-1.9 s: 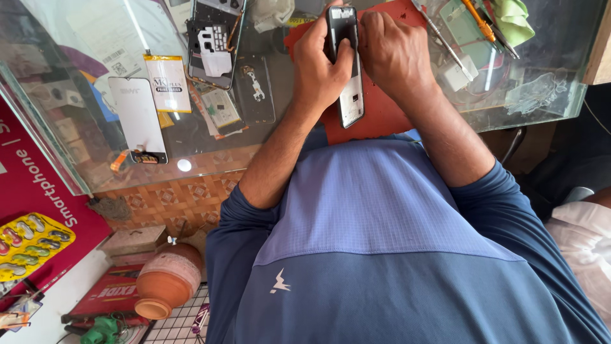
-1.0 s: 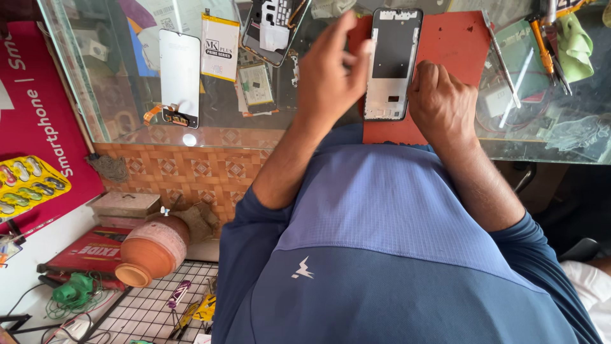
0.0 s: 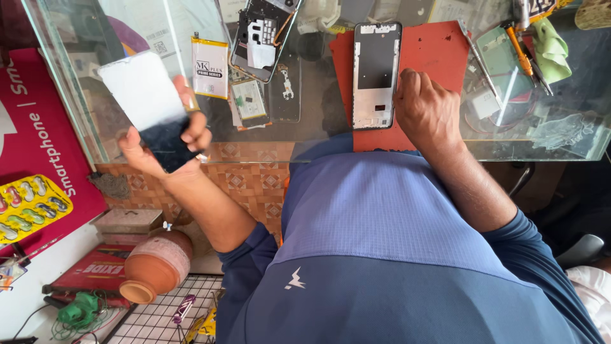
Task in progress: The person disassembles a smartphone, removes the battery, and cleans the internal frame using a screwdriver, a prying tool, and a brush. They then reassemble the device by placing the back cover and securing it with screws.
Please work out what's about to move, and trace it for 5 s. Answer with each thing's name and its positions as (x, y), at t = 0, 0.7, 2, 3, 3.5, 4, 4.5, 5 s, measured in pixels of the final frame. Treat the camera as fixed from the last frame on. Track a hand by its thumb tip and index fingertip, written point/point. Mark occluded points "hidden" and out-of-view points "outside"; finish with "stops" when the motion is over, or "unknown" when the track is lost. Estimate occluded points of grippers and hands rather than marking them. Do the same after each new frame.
black and silver phone mid-frame: (375, 75) (375, 75) (381, 77) (372, 63) (375, 80) stops
phone display panel with orange flex cable: (153, 110) (147, 78) (170, 76) stops
left hand: (137, 127)/(177, 82) (163, 102)/(143, 74) (387, 60)/(381, 54) (370, 52)/(364, 29) (383, 53)/(383, 38) stops
right hand: (408, 83)/(409, 83) (406, 82)/(408, 81) (397, 97)/(405, 95) (454, 62)/(459, 63) (404, 39)/(412, 34) (399, 37)/(407, 30) stops

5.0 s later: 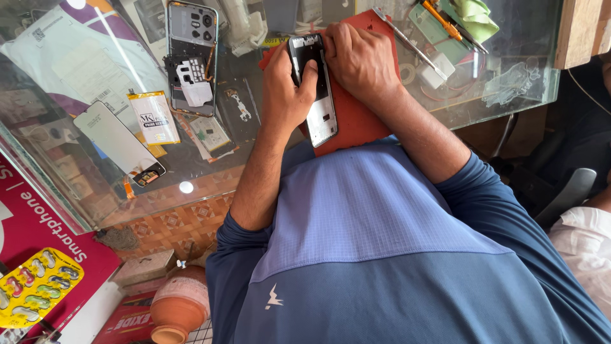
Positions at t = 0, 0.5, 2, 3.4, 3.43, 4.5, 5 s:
left hand: (312, 60)/(309, 50) (313, 59)/(310, 50) (310, 51)/(303, 36) (309, 53)/(300, 23) (309, 53)/(300, 23) (313, 54)/(308, 33) (315, 55)/(309, 27)
right hand: (324, 37)/(331, 35) (327, 48)/(335, 44) (334, 64)/(337, 59) (327, 45)/(334, 40) (328, 50)/(335, 44) (353, 47)/(354, 32) (331, 33)/(335, 34)

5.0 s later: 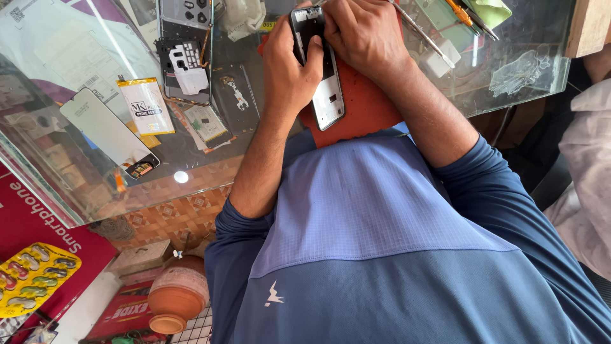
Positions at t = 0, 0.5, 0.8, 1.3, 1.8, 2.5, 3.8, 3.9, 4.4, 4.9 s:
black and silver phone mid-frame: (319, 68) (319, 68) (319, 67) (319, 64) (318, 62) (320, 71) (309, 64) (305, 69) (309, 93) (309, 94)
left hand: (315, 39)/(308, 7) (315, 39)/(308, 7) (314, 38)/(308, 7) (316, 33)/(309, 20) (314, 31)/(308, 23) (317, 42)/(314, 12) (299, 58)/(272, 25) (293, 65)/(264, 44) (309, 94)/(273, 77) (309, 95)/(274, 77)
right hand: (332, 15)/(336, 15) (335, 15)/(337, 16) (334, 24)/(344, 28) (336, 49)/(345, 46) (353, 109)/(359, 105) (337, 21)/(341, 21) (364, 53)/(374, 55) (360, 51)/(367, 48) (347, 62)/(350, 60) (346, 65)/(345, 55)

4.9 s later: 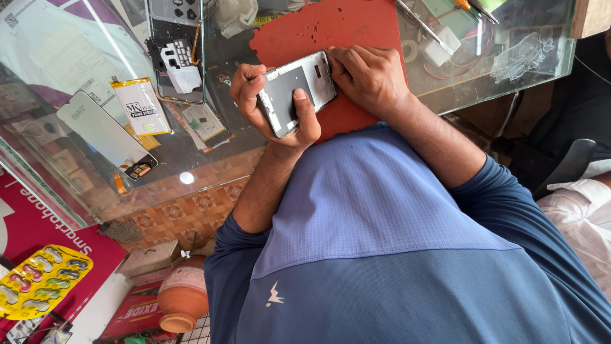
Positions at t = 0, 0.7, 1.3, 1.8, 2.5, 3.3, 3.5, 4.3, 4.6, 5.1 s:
black and silver phone mid-frame: (297, 93) (298, 93) (299, 94) (301, 94) (302, 92) (317, 79) (318, 78) (317, 78) (318, 76) (310, 66)
left hand: (298, 93)/(261, 77) (300, 93)/(265, 77) (301, 95)/(268, 80) (303, 94)/(271, 84) (303, 92)/(270, 74) (313, 40)/(303, 24) (313, 40)/(304, 30) (312, 39)/(304, 27) (310, 35)/(304, 22) (298, 26)/(290, 10)
right hand: (336, 62)/(334, 51) (337, 60)/(337, 54) (336, 78)/(340, 70) (346, 103)/(349, 97) (337, 77)/(343, 69) (332, 26)/(333, 21) (327, 30)/(329, 21) (327, 31)/(328, 25) (327, 45)/(335, 40) (346, 95)/(352, 87)

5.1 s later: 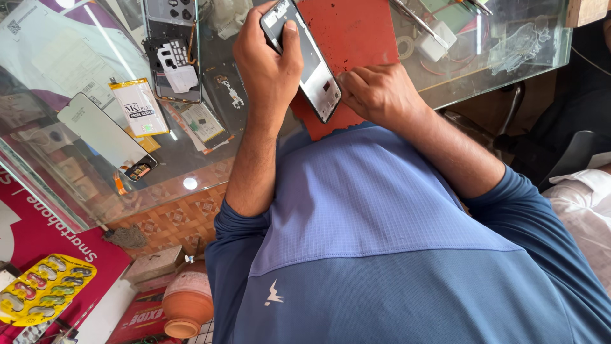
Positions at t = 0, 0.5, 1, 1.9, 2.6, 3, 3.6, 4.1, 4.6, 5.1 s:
black and silver phone mid-frame: (302, 61) (310, 63) (315, 80) (277, 40) (295, 73) (299, 76) (302, 76) (293, 64) (279, 48) (281, 49)
small metal scalpel blade: hidden (343, 106) hidden hidden (354, 48) stops
grimy squeeze bottle with needle nozzle: hidden hidden hidden hidden hidden hidden (356, 47) (369, 65) (383, 105) (381, 119)
left hand: (288, 21)/(280, 6) (300, 32)/(289, 8) (312, 39)/(308, 31) (259, 7)/outside (283, 36)/(274, 21) (286, 39)/(279, 23) (292, 39)/(283, 18) (278, 33)/(267, 15) (258, 24)/(242, 4) (259, 27)/(243, 4)
right hand: (340, 89)/(345, 81) (350, 109)/(354, 106) (326, 32)/(330, 26) (331, 69)/(337, 63) (443, 7)/outside outside (357, 61)/(357, 20) (369, 78)/(368, 39) (381, 119)/(381, 86) (378, 132)/(376, 99)

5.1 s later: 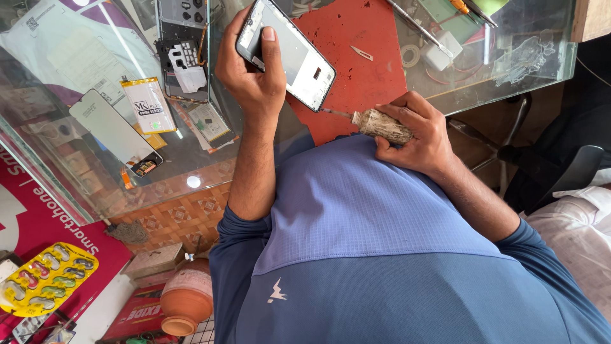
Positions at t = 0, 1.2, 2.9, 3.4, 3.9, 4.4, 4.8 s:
black and silver phone mid-frame: (287, 54) (283, 69) (300, 87) (302, 88) stops
small metal scalpel blade: (362, 53) (362, 53) (362, 53) (358, 72) hidden hidden hidden
grimy squeeze bottle with needle nozzle: (384, 126) (395, 107) hidden outside stops
left hand: (267, 32)/(252, 10) (265, 33)/(257, 19) (291, 49)/(288, 35) (291, 49)/(288, 36) (294, 52)/(292, 40) stops
right hand: (380, 139)/(379, 106) (393, 117)/(391, 83) outside (358, 65)/(363, 57) (311, 42)/(308, 27) (309, 44)/(310, 37) (308, 42)/(311, 37)

